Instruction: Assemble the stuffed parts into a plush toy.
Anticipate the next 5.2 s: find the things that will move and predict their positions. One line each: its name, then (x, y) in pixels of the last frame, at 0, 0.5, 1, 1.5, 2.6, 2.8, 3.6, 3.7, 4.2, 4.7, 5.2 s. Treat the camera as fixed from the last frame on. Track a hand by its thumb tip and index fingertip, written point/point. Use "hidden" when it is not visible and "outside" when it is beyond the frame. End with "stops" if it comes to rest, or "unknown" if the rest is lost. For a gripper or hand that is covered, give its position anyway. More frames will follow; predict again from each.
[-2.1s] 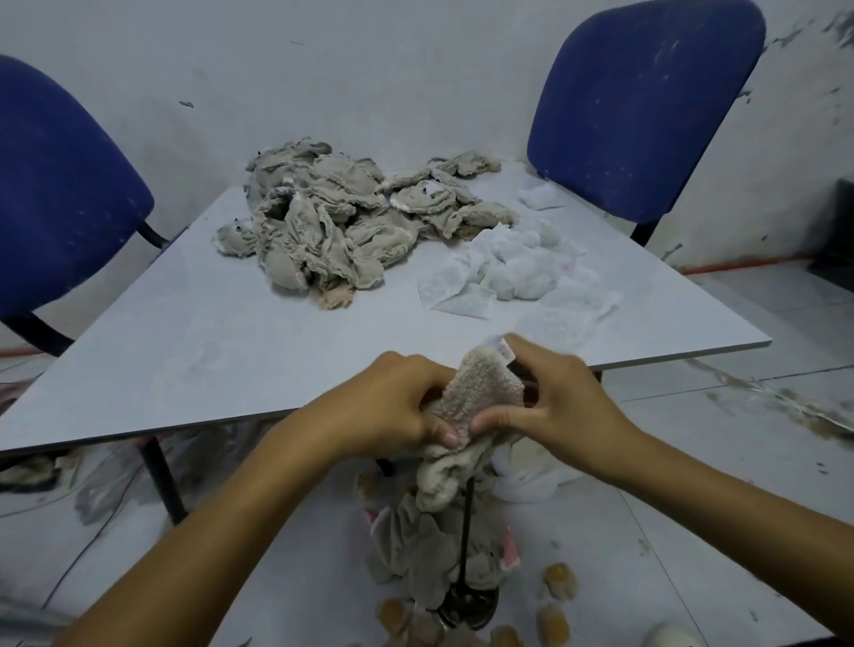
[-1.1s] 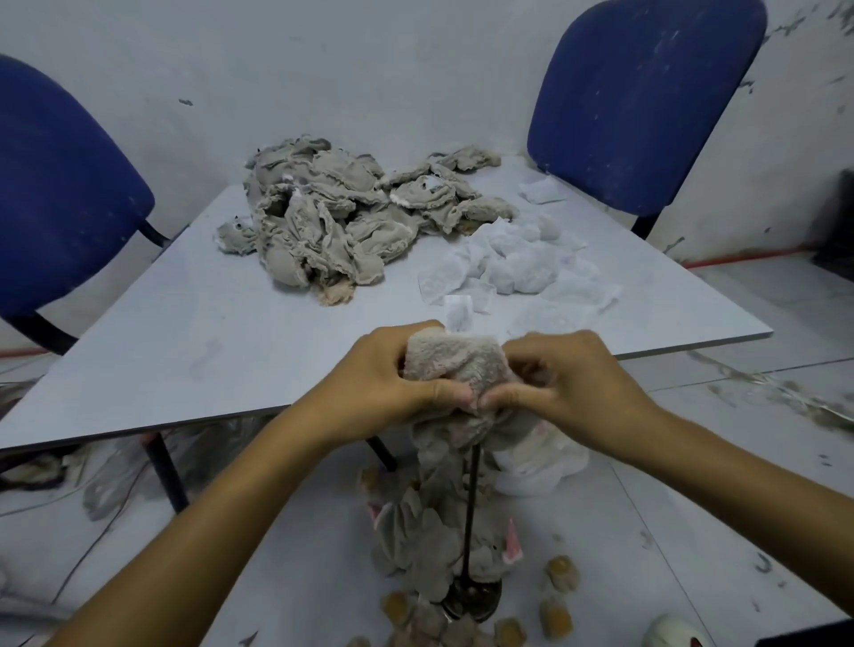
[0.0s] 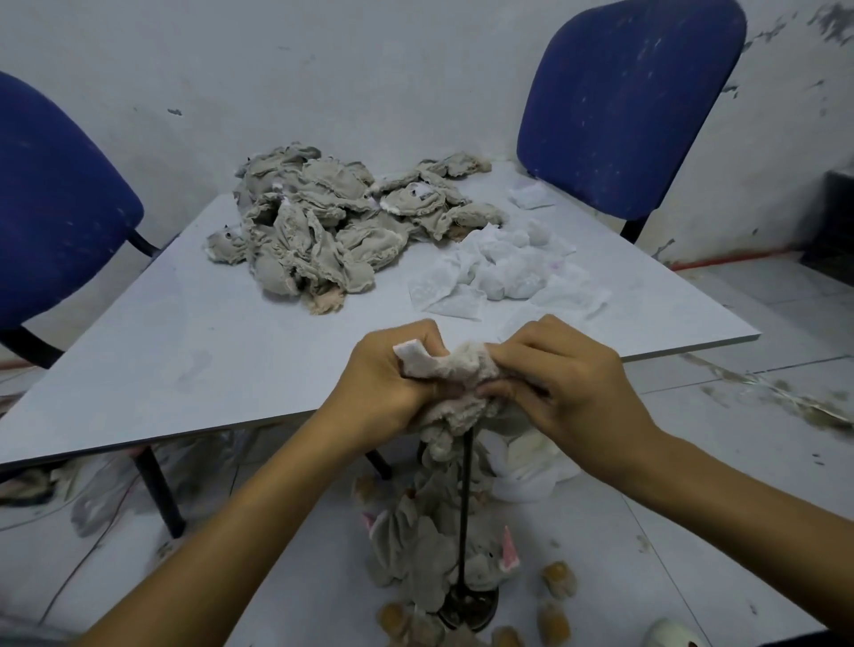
grey plush elephant skin with pink hat: (460, 387) (460, 373) (400, 341) (411, 346) (409, 363) (408, 361) (416, 358) (411, 356) (407, 353) (416, 353) (408, 346)
white filling piece: (456, 306) (456, 306) (456, 306) (456, 306) (435, 311) (437, 317) (438, 315) (426, 321) (424, 321) (422, 320) hidden
left hand: (462, 390)/(435, 382) (454, 342)/(450, 345) (379, 317)/(397, 299) (401, 333)/(404, 324) (420, 314)/(425, 303) (419, 309)/(418, 299) (409, 310)/(419, 302) (407, 307)/(415, 300) (404, 303)/(413, 298) (410, 303)/(418, 297) (405, 308)/(416, 301)
right hand: (485, 376)/(489, 354) (490, 376)/(479, 340) (509, 307)/(494, 302) (470, 318)/(456, 296) (440, 330)/(430, 304) (442, 335)/(425, 316) (435, 325)/(433, 303) (423, 327)/(417, 317) (421, 323)/(413, 327) (420, 324)/(413, 304) (418, 336)/(421, 330)

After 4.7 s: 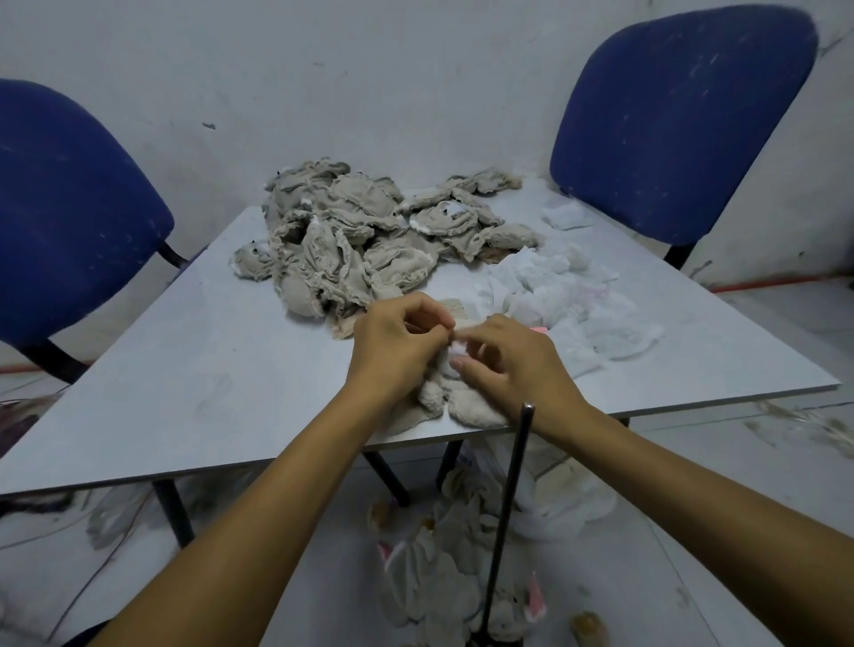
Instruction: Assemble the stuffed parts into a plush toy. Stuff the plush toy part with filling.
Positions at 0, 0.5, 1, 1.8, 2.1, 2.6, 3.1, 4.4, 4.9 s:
grey plush elephant skin with pink hat: (448, 390) (438, 381) (447, 376) (452, 339) (486, 337) (467, 386) (456, 445) (433, 593) (433, 593)
small tan plush part: (344, 327) (344, 327) (344, 327) (344, 327) (344, 327) (344, 327) (344, 327) (477, 355) (485, 342)
left hand: (443, 334)/(453, 329) (437, 339)/(451, 334) (440, 345)/(452, 339) (450, 338)/(413, 226) (454, 319)/(454, 307) (439, 352)/(439, 329) (413, 421)/(417, 402) (456, 349)/(467, 337) (470, 347)/(483, 350)
right hand: (452, 357)/(446, 334) (449, 369)/(452, 361) (470, 374)/(435, 348) (479, 312)/(464, 246) (519, 295)/(515, 229) (510, 378)/(500, 290) (496, 425)/(460, 362) (470, 378)/(472, 341) (482, 352)/(470, 354)

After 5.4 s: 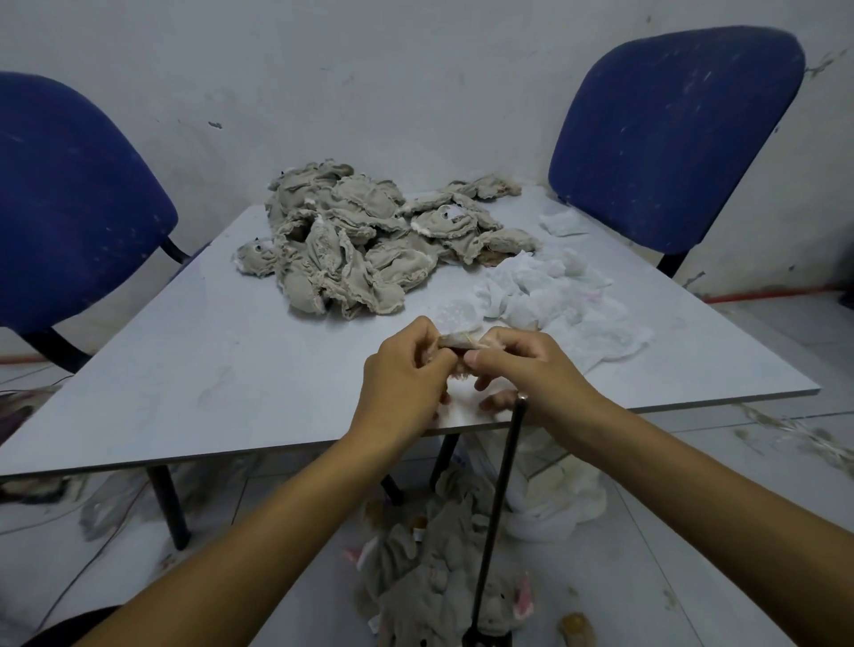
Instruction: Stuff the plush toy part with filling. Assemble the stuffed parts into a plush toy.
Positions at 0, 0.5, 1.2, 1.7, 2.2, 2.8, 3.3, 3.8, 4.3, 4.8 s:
grey plush elephant skin with pink hat: (400, 261) (400, 261) (400, 261) (400, 261) (400, 261) (415, 360) (402, 372) (404, 399) (430, 393) (481, 371)
white filling piece: (456, 315) (456, 315) (453, 319) (444, 353) (455, 323) hidden hidden hidden hidden hidden
left hand: (443, 355)/(430, 365) (459, 357)/(459, 335) (452, 351)/(466, 362) (428, 359)/(445, 321) (403, 334)/(398, 319) (416, 316)/(423, 308) (410, 342)/(413, 301) (427, 359)/(425, 365) (442, 345)/(428, 383) (477, 391)/(462, 371)
right hand: (463, 359)/(477, 374) (482, 361)/(493, 352) (466, 353)/(463, 309) (454, 355)/(457, 338) (464, 345)/(463, 320) (438, 348)/(430, 324) (423, 349)/(406, 323) (418, 369)/(437, 363) (441, 397)/(451, 386) (496, 404)/(503, 378)

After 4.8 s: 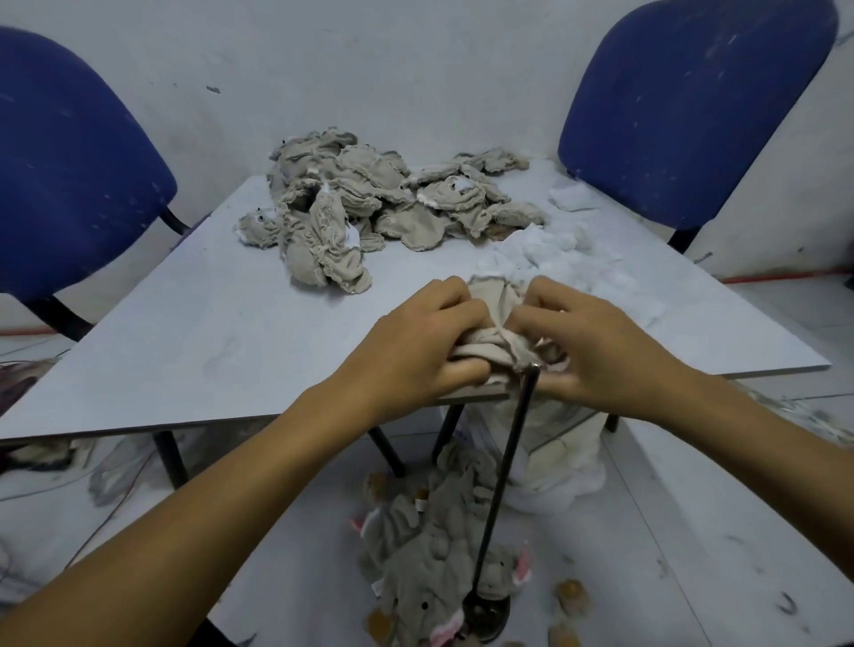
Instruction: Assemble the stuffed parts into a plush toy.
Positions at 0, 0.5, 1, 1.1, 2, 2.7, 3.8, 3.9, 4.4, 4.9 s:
grey plush elephant skin with pink hat: (496, 334) (532, 345) (517, 407) (526, 400) (500, 323) (519, 309) (546, 277) (559, 225) (522, 296) (518, 292)
left hand: (487, 360)/(472, 339) (522, 369)/(499, 368) (496, 441)/(485, 429) (509, 419)/(489, 409) (501, 293)/(474, 317) (501, 321)/(496, 317) (521, 356)/(506, 344) (551, 317)/(522, 306) (542, 305)/(519, 295) (540, 301)/(520, 299)
right hand: (505, 373)/(512, 347) (538, 374)/(551, 366) (523, 441)/(542, 418) (530, 419)/(551, 397) (510, 304)/(507, 321) (538, 321)/(555, 321) (548, 368)/(556, 337) (561, 313)/(565, 290) (528, 268)/(544, 292) (530, 304)/(541, 311)

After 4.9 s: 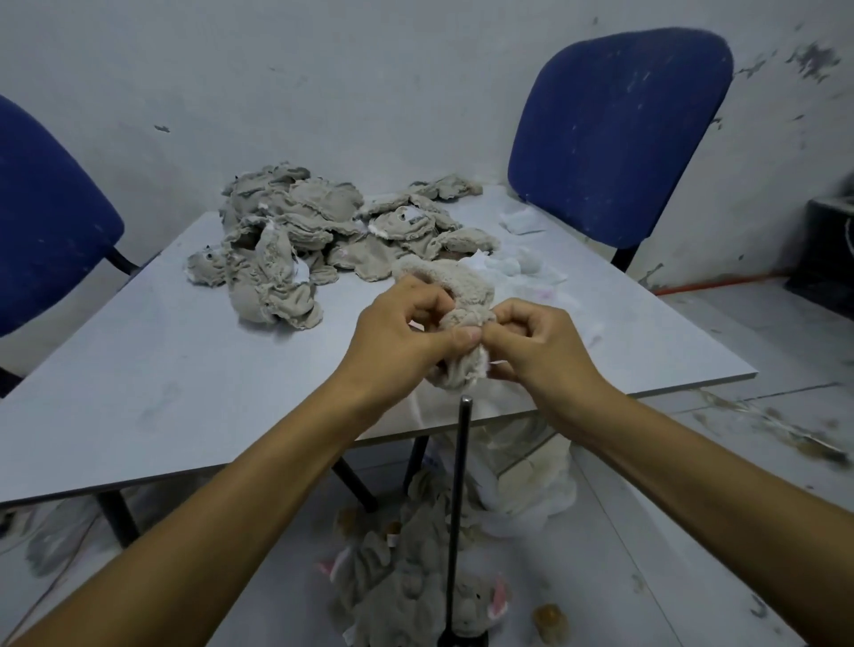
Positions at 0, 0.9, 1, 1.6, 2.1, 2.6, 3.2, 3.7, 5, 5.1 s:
grey plush elephant skin with pink hat: (458, 323) (445, 352) (460, 356) (442, 373) (422, 365) (443, 368) (430, 370) (420, 372) (395, 364) (394, 363)
left hand: (476, 333)/(455, 332) (447, 353)/(442, 356) (476, 377)/(463, 364) (453, 357)/(434, 360) (418, 352)/(418, 359) (464, 412)/(446, 385) (442, 416)/(430, 384) (430, 361)/(424, 375) (410, 383)/(387, 371) (405, 377)/(387, 371)
right hand: (470, 335)/(480, 341) (460, 340)/(474, 350) (471, 343)/(481, 352) (440, 353)/(460, 363) (436, 363)/(431, 364) (445, 355)/(455, 370) (441, 373)/(455, 382) (434, 375)/(443, 380) (415, 370)/(433, 379) (409, 370)/(434, 381)

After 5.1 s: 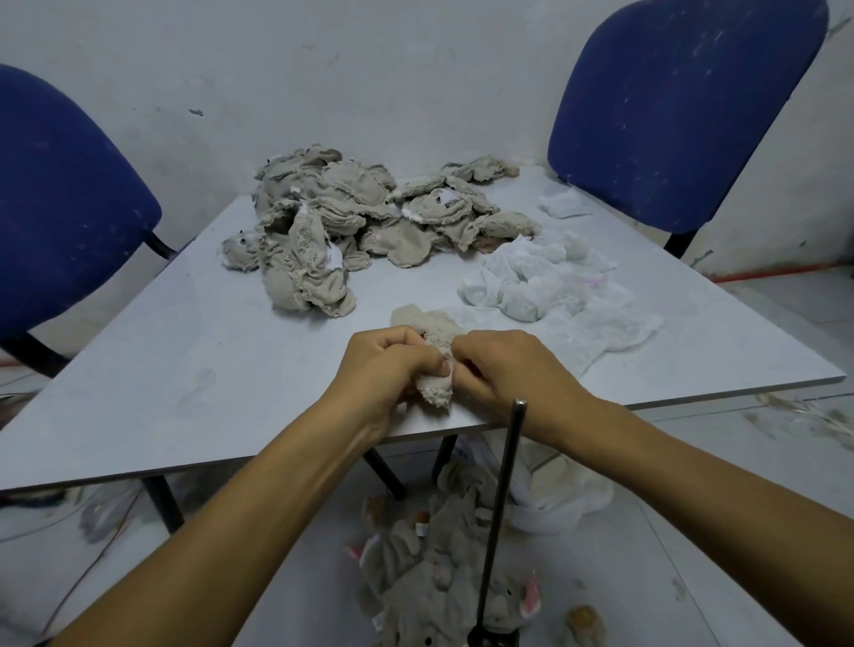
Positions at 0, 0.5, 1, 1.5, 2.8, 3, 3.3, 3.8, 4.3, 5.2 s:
grey plush elephant skin with pink hat: (434, 355) (452, 344) (451, 342) (450, 340) (451, 334) (456, 341) (447, 341) (441, 339) (429, 331) (406, 298)
left hand: (445, 370)/(427, 365) (459, 375)/(452, 368) (473, 367)/(454, 370) (458, 362)/(445, 364) (458, 352)/(451, 332) (472, 360)/(464, 332) (449, 363)/(455, 339) (427, 345)/(440, 328) (404, 336)/(413, 334) (362, 268)/(365, 281)
right hand: (448, 363)/(475, 375) (467, 352)/(500, 371) (469, 355)/(501, 380) (460, 354)/(492, 381) (478, 320)/(477, 316) (484, 328)/(476, 318) (468, 342)/(466, 341) (464, 335)/(470, 341) (486, 312)/(483, 319) (501, 254)/(495, 252)

